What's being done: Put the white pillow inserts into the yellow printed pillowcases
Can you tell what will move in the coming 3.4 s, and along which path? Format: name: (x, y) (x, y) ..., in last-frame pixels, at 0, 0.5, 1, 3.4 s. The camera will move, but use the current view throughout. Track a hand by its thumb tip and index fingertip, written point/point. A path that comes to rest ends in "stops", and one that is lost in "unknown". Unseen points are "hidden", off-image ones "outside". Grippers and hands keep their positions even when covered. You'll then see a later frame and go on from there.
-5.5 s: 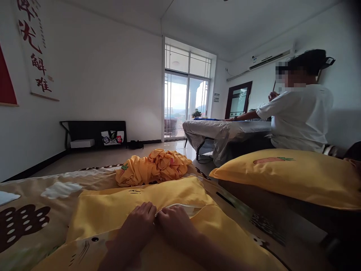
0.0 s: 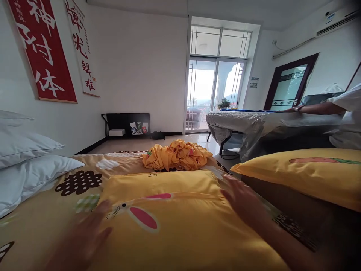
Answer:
right hand: (224, 191)/(223, 178) (226, 233)/(222, 211) (223, 191)/(213, 181) (203, 179)/(204, 174)

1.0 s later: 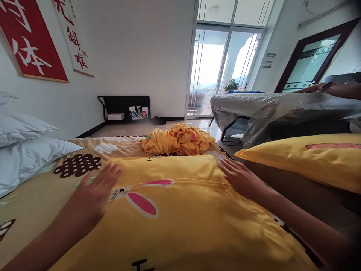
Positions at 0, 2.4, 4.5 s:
right hand: (227, 176)/(216, 166) (204, 164)/(205, 159) (196, 169)/(193, 163)

